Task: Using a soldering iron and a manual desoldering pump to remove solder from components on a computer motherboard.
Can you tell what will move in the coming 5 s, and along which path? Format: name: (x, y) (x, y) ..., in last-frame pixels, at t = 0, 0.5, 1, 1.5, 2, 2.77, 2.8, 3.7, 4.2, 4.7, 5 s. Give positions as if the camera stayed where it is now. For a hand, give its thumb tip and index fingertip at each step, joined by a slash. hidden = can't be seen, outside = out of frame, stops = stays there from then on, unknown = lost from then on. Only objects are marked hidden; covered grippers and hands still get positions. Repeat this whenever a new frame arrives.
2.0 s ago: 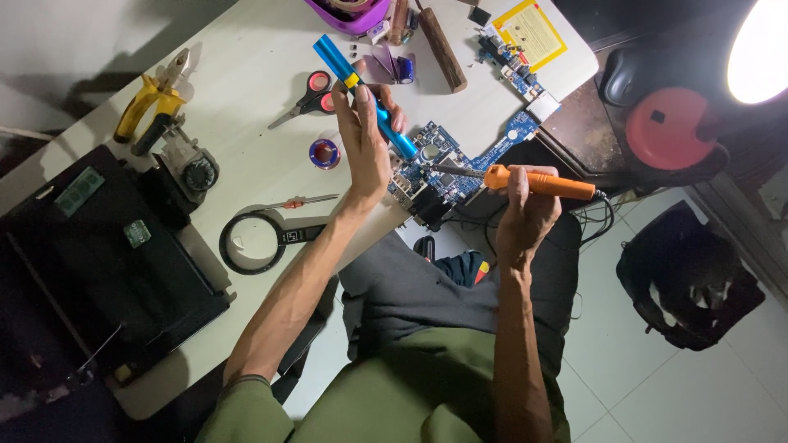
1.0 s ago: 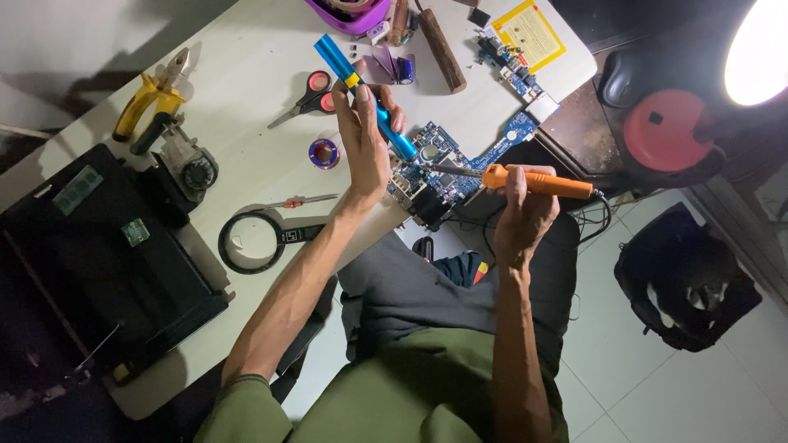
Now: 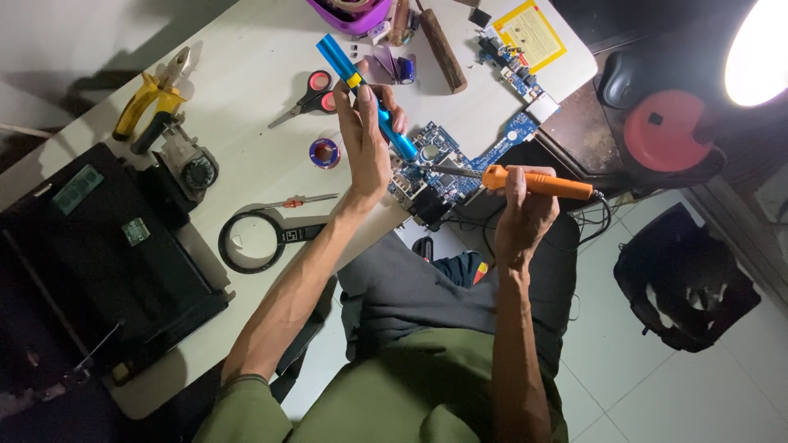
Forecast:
blue desoldering pump: (369, 100) (369, 100) (369, 99) (370, 100) (371, 101) (368, 99) (368, 99) (371, 100) (371, 101) (354, 94) (347, 146)
orange soldering iron: (511, 181) (510, 181) (510, 180) (511, 180) (512, 180) (512, 181) (512, 181) (512, 179) (512, 181) (542, 185) (547, 188)
left hand: (366, 94)/(364, 60) (366, 93)/(375, 93) (367, 92)/(368, 69) (367, 94)/(367, 61) (365, 95)/(367, 60) (365, 94)/(365, 62) (365, 95)/(365, 61) (368, 93)/(374, 73) (369, 93)/(376, 78) (338, 88)/(359, 74) (267, 140)/(344, 169)
right hand: (519, 173)/(514, 173) (516, 173)/(512, 171) (519, 173)/(513, 174) (519, 172)/(513, 173) (520, 172)/(515, 173) (518, 173)/(513, 176) (518, 173)/(513, 176) (518, 173)/(512, 173) (519, 173)/(514, 173) (555, 182)/(548, 181) (563, 182)/(544, 182)

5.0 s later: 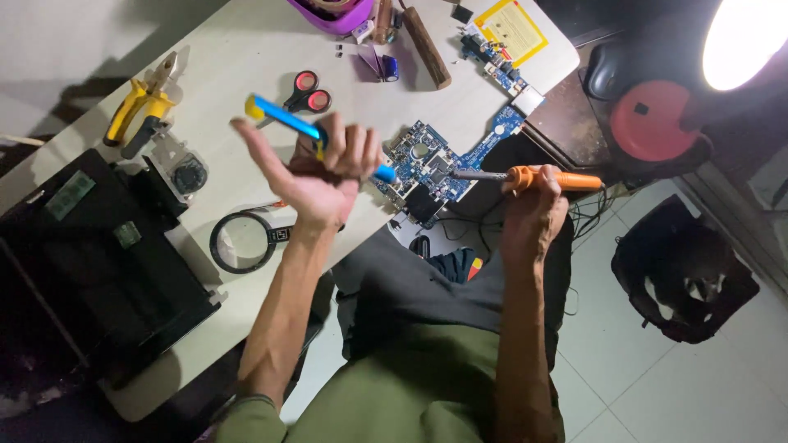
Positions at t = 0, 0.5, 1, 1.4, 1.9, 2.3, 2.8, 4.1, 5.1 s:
blue desoldering pump: (325, 139) (346, 209) (370, 217) (343, 163) (345, 75) (354, 92) (403, 136) (419, 131) (329, 75)
orange soldering iron: (531, 178) (505, 174) (503, 175) (528, 176) (503, 173) (521, 176) (517, 193) (533, 196) (510, 174)
left hand: (243, 134)/(324, 163) (276, 185)/(335, 228) (352, 214)/(378, 204) (314, 158)/(340, 137) (340, 72)/(339, 37) (342, 84)/(346, 49) (385, 125)/(389, 95) (405, 121)/(409, 94) (318, 76)/(322, 42)
right hand: (545, 171)/(528, 172) (522, 162)/(508, 163) (520, 164)/(509, 160) (551, 169)/(534, 165) (509, 169)/(504, 165) (517, 183)/(529, 160) (467, 210)/(502, 200) (494, 210)/(517, 202) (510, 196)/(520, 156)

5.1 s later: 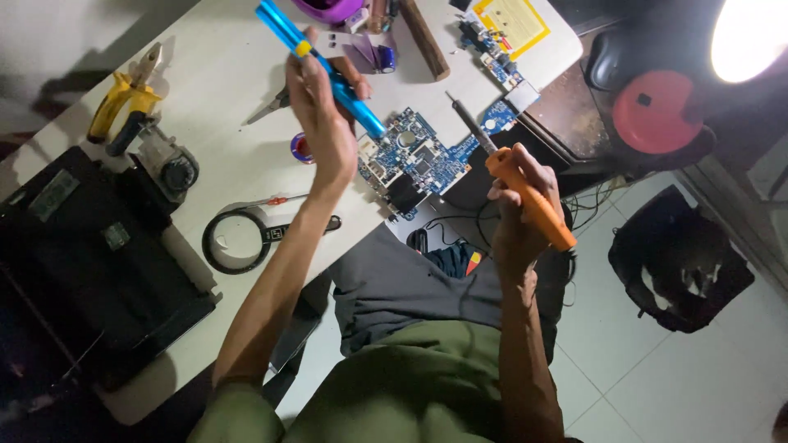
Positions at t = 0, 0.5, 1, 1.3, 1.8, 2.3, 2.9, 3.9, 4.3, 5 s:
blue desoldering pump: (321, 69) (332, 79) stops
orange soldering iron: (511, 172) (497, 172) (483, 175) stops
left hand: (309, 69)/(313, 33) (325, 77)/(325, 43) (330, 79)/(326, 43) (330, 80)/(326, 42) (329, 79)/(326, 41) (328, 79)/(325, 41) (331, 78)/(327, 43) (332, 80)/(324, 42) (333, 79)/(326, 42) (337, 81)/(334, 47)
right hand: (512, 196)/(522, 153) (510, 165)/(507, 162) (489, 170)/(493, 164) (488, 170)/(492, 164) (483, 170)/(484, 165) stops

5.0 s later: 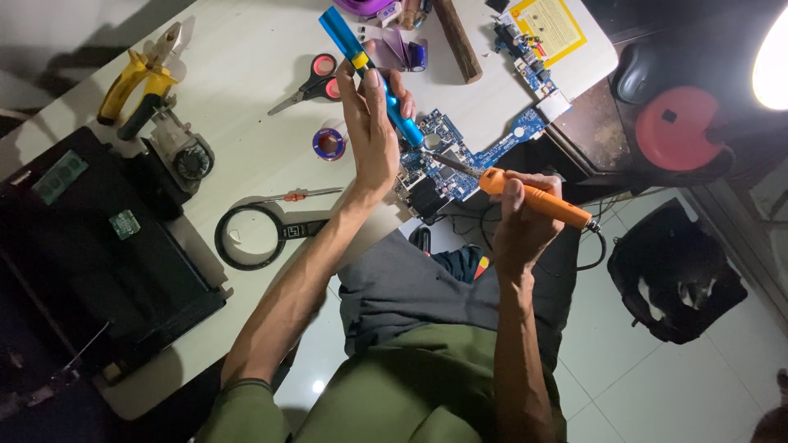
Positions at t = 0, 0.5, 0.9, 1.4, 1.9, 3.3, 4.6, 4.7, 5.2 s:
blue desoldering pump: (372, 79) (372, 81) (376, 84) (351, 105) (376, 150) (374, 74) stops
orange soldering iron: (508, 187) (509, 187) (511, 185) (559, 194) (563, 194) (513, 186) stops
left hand: (374, 81)/(373, 45) (373, 81)/(380, 89) (376, 81)/(383, 61) (266, 84)/(346, 131) (328, 119)/(380, 156) (368, 60)/(378, 39) (371, 63)/(382, 43) stops
right hand: (516, 183)/(516, 177) (517, 183)/(515, 178) (520, 180)/(519, 177) (578, 192)/(565, 188) (585, 190)/(571, 178) (521, 183)/(517, 177) stops

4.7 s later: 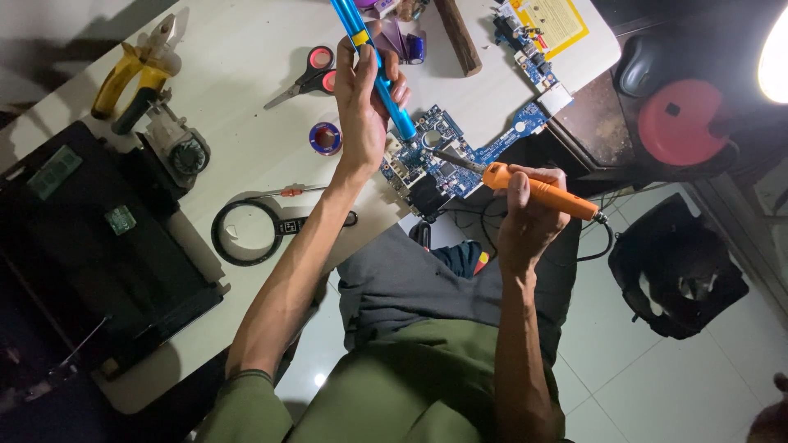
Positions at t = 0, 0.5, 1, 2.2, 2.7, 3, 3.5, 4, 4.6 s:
orange soldering iron: (513, 182) (514, 181) (514, 182) (533, 188) (600, 191) (590, 191) (523, 187) (508, 185) (513, 184)
right hand: (521, 177)/(516, 173) (522, 175)/(519, 171) (521, 175)/(517, 173) (546, 179)/(540, 177) (619, 197)/(606, 191) (608, 194)/(595, 192) (534, 183)/(524, 182) (516, 182)/(514, 177) (522, 181)/(519, 176)

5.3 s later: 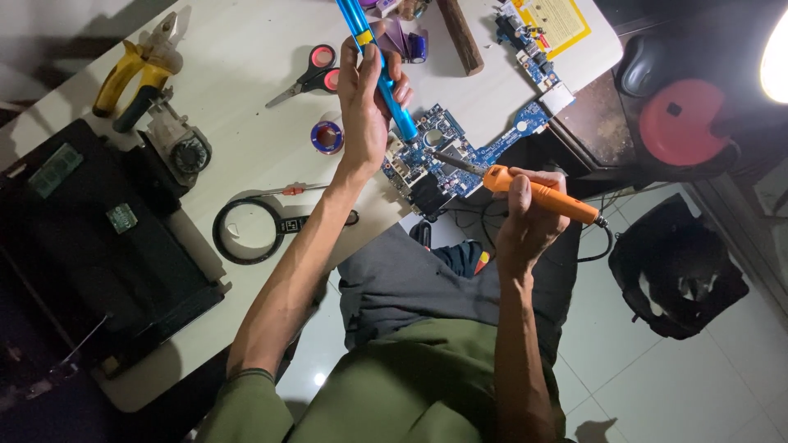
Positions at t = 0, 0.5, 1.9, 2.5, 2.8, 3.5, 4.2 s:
orange soldering iron: (513, 183) (512, 182) (514, 181) (530, 181) stops
right hand: (522, 181)/(519, 176) (519, 179)/(517, 176) (523, 178)/(518, 174) (545, 178)/(539, 172) stops

